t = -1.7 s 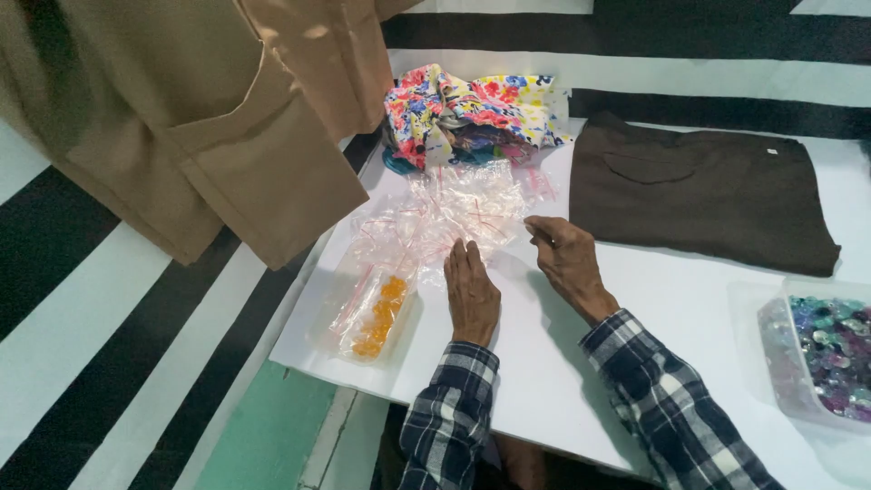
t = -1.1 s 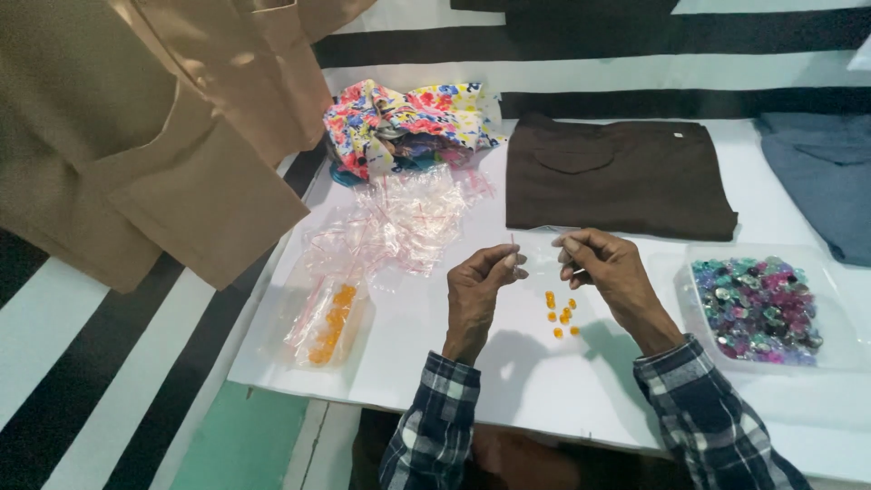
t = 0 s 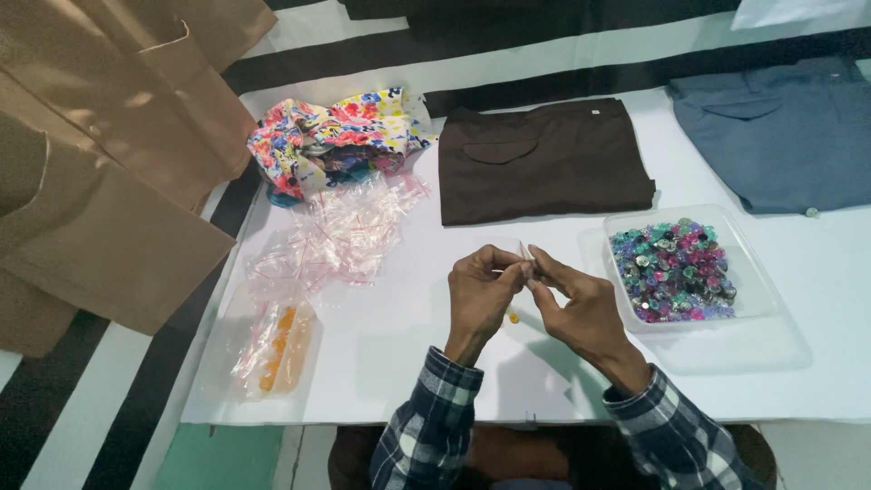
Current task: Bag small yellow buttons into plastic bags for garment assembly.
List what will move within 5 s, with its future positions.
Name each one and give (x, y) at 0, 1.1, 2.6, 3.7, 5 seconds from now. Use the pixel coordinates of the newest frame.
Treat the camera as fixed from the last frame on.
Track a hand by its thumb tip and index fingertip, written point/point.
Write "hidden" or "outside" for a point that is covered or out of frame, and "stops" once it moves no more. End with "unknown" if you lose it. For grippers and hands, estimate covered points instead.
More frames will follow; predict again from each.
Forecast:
small clear zip bag: (524, 256) (527, 263) (505, 264) (468, 270) (484, 264)
pinch of small yellow buttons: (511, 303) (511, 303) (511, 303) (517, 304) (524, 263)
left hand: (529, 267)/(526, 259) (517, 269)/(526, 259) (492, 264)/(500, 255) (458, 257)/(467, 258) (474, 259)/(481, 257)
right hand: (530, 281)/(528, 245) (542, 282)/(531, 265) (518, 276)/(504, 282) (518, 311)/(515, 302) (527, 274)/(521, 252)

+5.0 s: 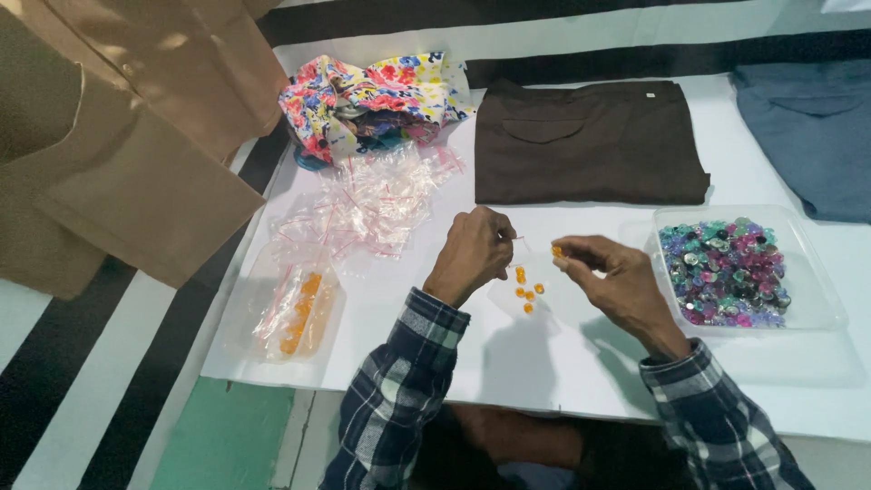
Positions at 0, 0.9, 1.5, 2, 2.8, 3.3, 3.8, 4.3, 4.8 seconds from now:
small clear zip bag: (516, 249) (514, 244) (489, 250) (510, 246) (523, 246) (495, 235) (503, 246) (522, 249) (524, 254)
pinch of small yellow buttons: (520, 275) (520, 275) (536, 261) (552, 248) hidden hidden hidden hidden hidden
pinch of small yellow buttons: (525, 298) (525, 298) (525, 298) (525, 298) (525, 298) (525, 298) (536, 276) (551, 247) (524, 248)
left hand: (507, 243)/(513, 242) (505, 235)/(516, 235) (475, 243)/(485, 241) (498, 240)/(509, 245) (514, 236)/(526, 237) (481, 224)/(493, 219) (492, 235)/(502, 231) (506, 240)/(520, 239) (509, 240)/(527, 238)
right hand: (561, 263)/(557, 240) (538, 254)/(518, 241) (540, 288)/(523, 283) (555, 256)/(550, 241) (533, 239)/(527, 218) (548, 267)/(544, 254) (537, 303)/(524, 297) (553, 256)/(545, 237) (531, 249)/(523, 222)

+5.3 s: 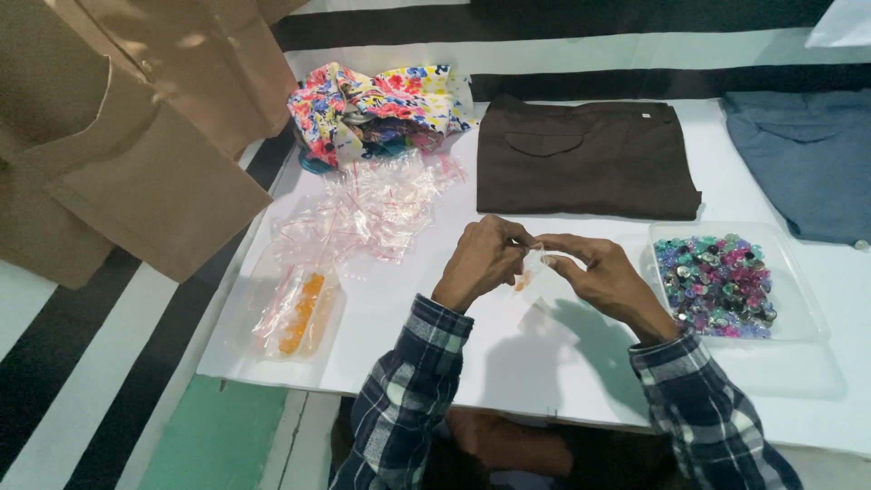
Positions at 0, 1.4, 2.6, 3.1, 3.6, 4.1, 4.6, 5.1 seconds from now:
small clear zip bag: (528, 268) (416, 289) (289, 292) hidden hidden hidden hidden hidden
left hand: (520, 253)/(532, 248) (397, 278)/(400, 265) (269, 274)/(269, 266) (301, 287)/(304, 278) (298, 274)/(303, 264) (337, 238)/(336, 245) (578, 288)/(578, 275) (677, 324)/(694, 323)
right hand: (550, 259)/(537, 237) (430, 311)/(423, 300) (290, 297)/(302, 289) (303, 296)/(305, 290) (314, 296)/(313, 266) (396, 283)/(398, 277) (632, 262)/(628, 252) (773, 321)/(753, 314)

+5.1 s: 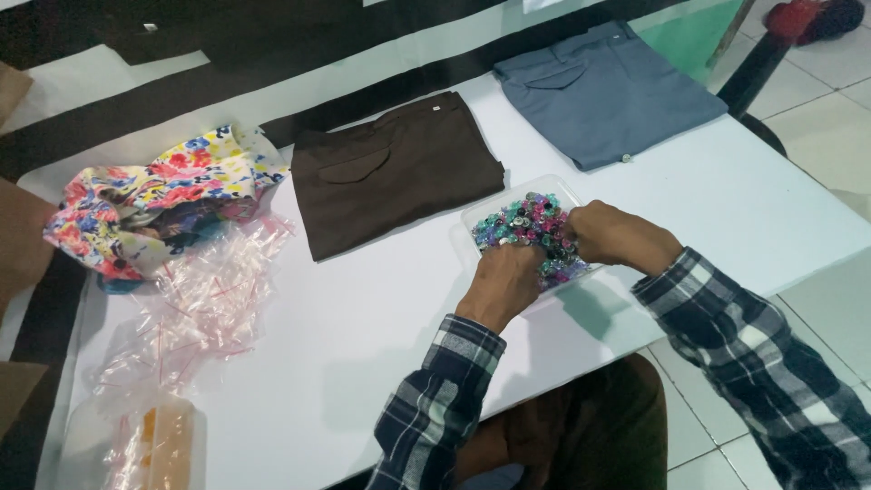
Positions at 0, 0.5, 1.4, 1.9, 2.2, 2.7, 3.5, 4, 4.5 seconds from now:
left hand: (526, 276)/(539, 268) (517, 279)/(529, 264) (499, 258)/(518, 235) (490, 266)/(505, 245) (497, 259)/(506, 238) (496, 259)/(506, 242) (498, 262)/(505, 249) (498, 258)/(507, 248) (521, 259)/(531, 246)
right hand: (587, 242)/(576, 241) (554, 251)/(546, 246) (549, 270)/(545, 263) (550, 251)/(533, 251) (522, 289)/(519, 285) (547, 289)/(543, 284) (550, 294)/(552, 295) (539, 281)/(529, 286) (536, 235)/(525, 236)

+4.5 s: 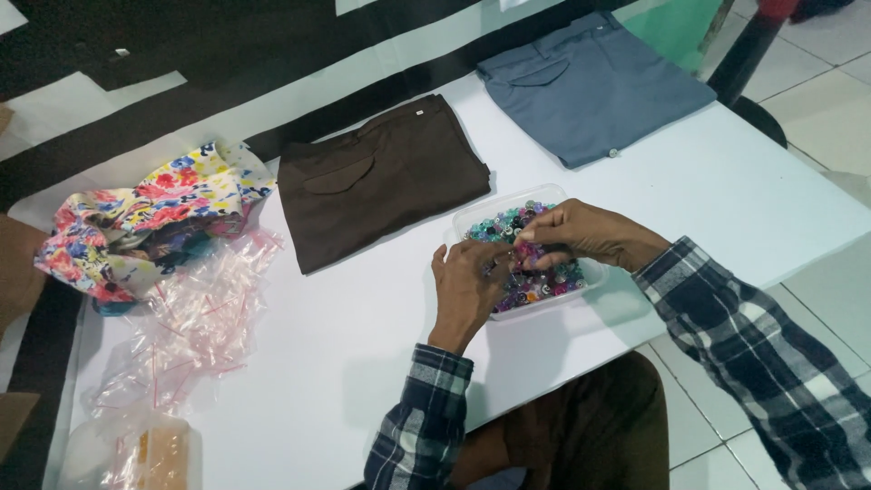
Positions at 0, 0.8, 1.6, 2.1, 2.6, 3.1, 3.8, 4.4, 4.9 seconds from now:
small yellow buttons: (517, 242) hidden (512, 255) (504, 261) hidden hidden hidden hidden hidden
left hand: (505, 266)/(515, 252) (491, 272)/(503, 262) (518, 270)/(513, 259) (505, 267)/(508, 254) (493, 263)/(489, 256) stops
right hand: (518, 241)/(509, 242) (532, 297)/(525, 303) (515, 254)/(507, 256) (551, 297)/(545, 295) (517, 291)/(512, 293) (550, 262)/(545, 262) (548, 284)/(545, 280) (547, 277)/(536, 286) (536, 247)/(511, 251)

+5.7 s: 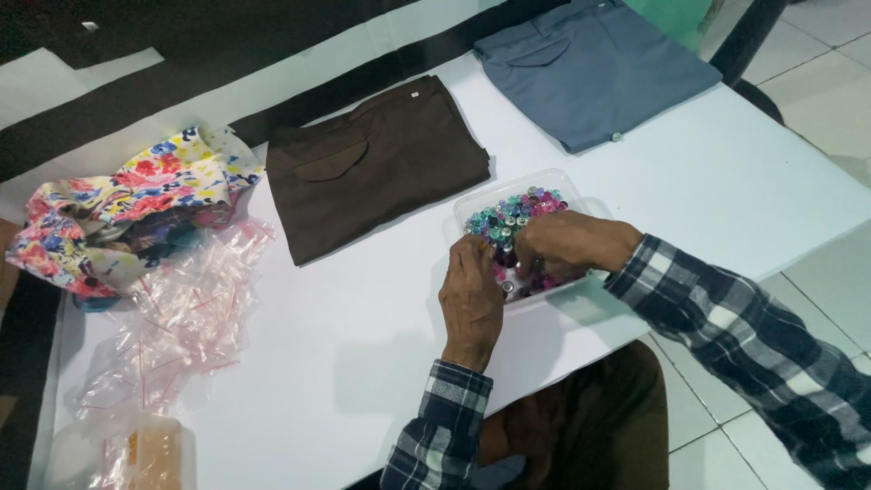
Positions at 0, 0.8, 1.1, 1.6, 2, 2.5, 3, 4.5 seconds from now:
left hand: (489, 253)/(485, 246) (490, 251)/(484, 243) (490, 251)/(482, 240) (489, 254)/(489, 242) (511, 260)/(508, 247) (523, 255)/(524, 247) (516, 245)/(518, 240) (507, 254)/(507, 252)
right hand: (542, 274)/(536, 266) (523, 295)/(518, 288) (517, 297)/(519, 294) (528, 263)/(514, 267) (525, 248)/(514, 244) (522, 248)/(517, 246) (529, 255)/(505, 236) (518, 257)/(509, 247)

